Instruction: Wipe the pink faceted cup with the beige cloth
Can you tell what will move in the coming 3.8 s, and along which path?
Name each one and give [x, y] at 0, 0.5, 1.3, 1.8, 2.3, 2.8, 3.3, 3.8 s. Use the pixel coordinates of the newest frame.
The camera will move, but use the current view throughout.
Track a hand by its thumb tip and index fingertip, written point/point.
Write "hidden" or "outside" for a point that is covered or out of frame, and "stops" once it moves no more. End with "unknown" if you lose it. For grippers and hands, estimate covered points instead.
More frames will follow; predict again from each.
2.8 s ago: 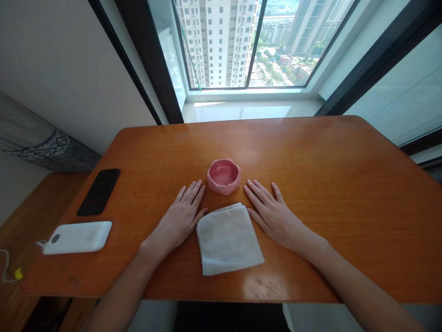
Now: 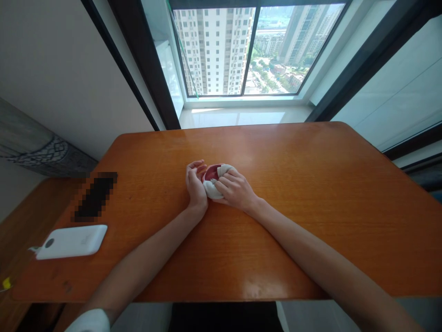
pink faceted cup: [213, 177] [232, 178] [228, 183] [225, 186] [226, 189] [226, 191] [228, 188] [229, 187]
beige cloth: [217, 184] [242, 160] [244, 173] [243, 179] [243, 183] [243, 185] stops
left hand: [195, 168]/[198, 164] [250, 206]/[238, 167] [227, 192]/[224, 167] [217, 184]/[225, 168] [217, 190]/[227, 170] [217, 191]/[227, 171] [221, 191]/[227, 170] [225, 189]/[228, 170]
right hand: [208, 194]/[219, 192] [242, 157]/[237, 168] [240, 173]/[232, 185] [240, 177]/[234, 193] [241, 177]/[232, 193] [241, 178]/[234, 196] [242, 172]/[236, 190] [242, 170]/[238, 186]

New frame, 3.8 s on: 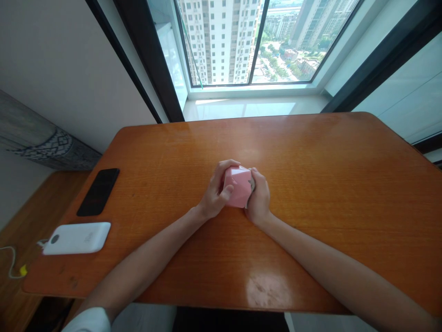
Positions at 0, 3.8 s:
left hand: [235, 190]/[237, 168] [247, 207]/[244, 176]

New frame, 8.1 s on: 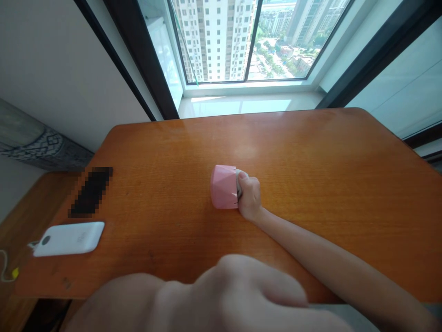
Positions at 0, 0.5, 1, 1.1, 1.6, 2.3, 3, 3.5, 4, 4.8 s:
right hand: [242, 171]/[241, 196] [246, 165]/[241, 186] unknown

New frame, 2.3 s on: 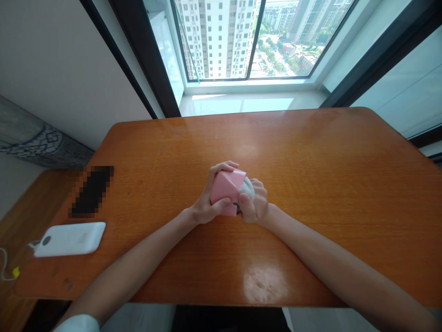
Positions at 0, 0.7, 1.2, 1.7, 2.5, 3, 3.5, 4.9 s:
beige cloth: [247, 190] [247, 183] [247, 181] [248, 181] [249, 183] [246, 190] [244, 191] [248, 183]
left hand: [232, 209]/[230, 172] [241, 205]/[233, 171] [241, 209]/[231, 172] [242, 209]/[232, 172] [243, 213]/[234, 176] [241, 208]/[233, 173] [236, 205]/[232, 171] [237, 207]/[230, 164]
right hand: [239, 197]/[242, 208] [246, 166]/[243, 187] [246, 165]/[246, 187] [247, 166]/[244, 187] [248, 168]/[244, 192] [248, 172]/[242, 195] [245, 178]/[241, 200] [245, 175]/[245, 197]

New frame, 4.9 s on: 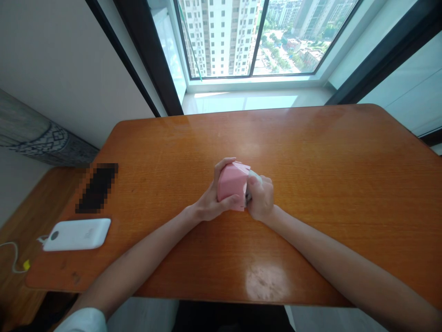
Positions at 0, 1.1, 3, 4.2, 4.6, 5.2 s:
left hand: [241, 205]/[234, 161] [245, 213]/[229, 156] [241, 206]/[241, 170] [232, 181]/[235, 165] [232, 210]/[235, 168] [239, 203]/[230, 163]
right hand: [249, 173]/[249, 195] [254, 154]/[250, 179] [245, 157]/[236, 169] [247, 161]/[249, 183] [246, 158]/[245, 177] [247, 159]/[245, 181]

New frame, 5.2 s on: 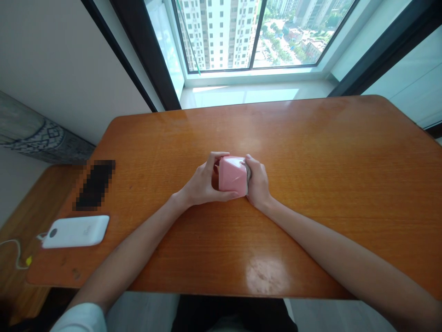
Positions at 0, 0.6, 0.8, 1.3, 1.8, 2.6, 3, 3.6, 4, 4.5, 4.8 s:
left hand: [238, 199]/[229, 158] [236, 209]/[238, 166] [237, 207]/[237, 166] [242, 206]/[237, 161] [244, 195]/[232, 160] [241, 205]/[238, 163] [245, 208]/[238, 162] [246, 194]/[232, 160] [246, 206]/[233, 154] [240, 205]/[237, 168] [242, 207]/[238, 163]

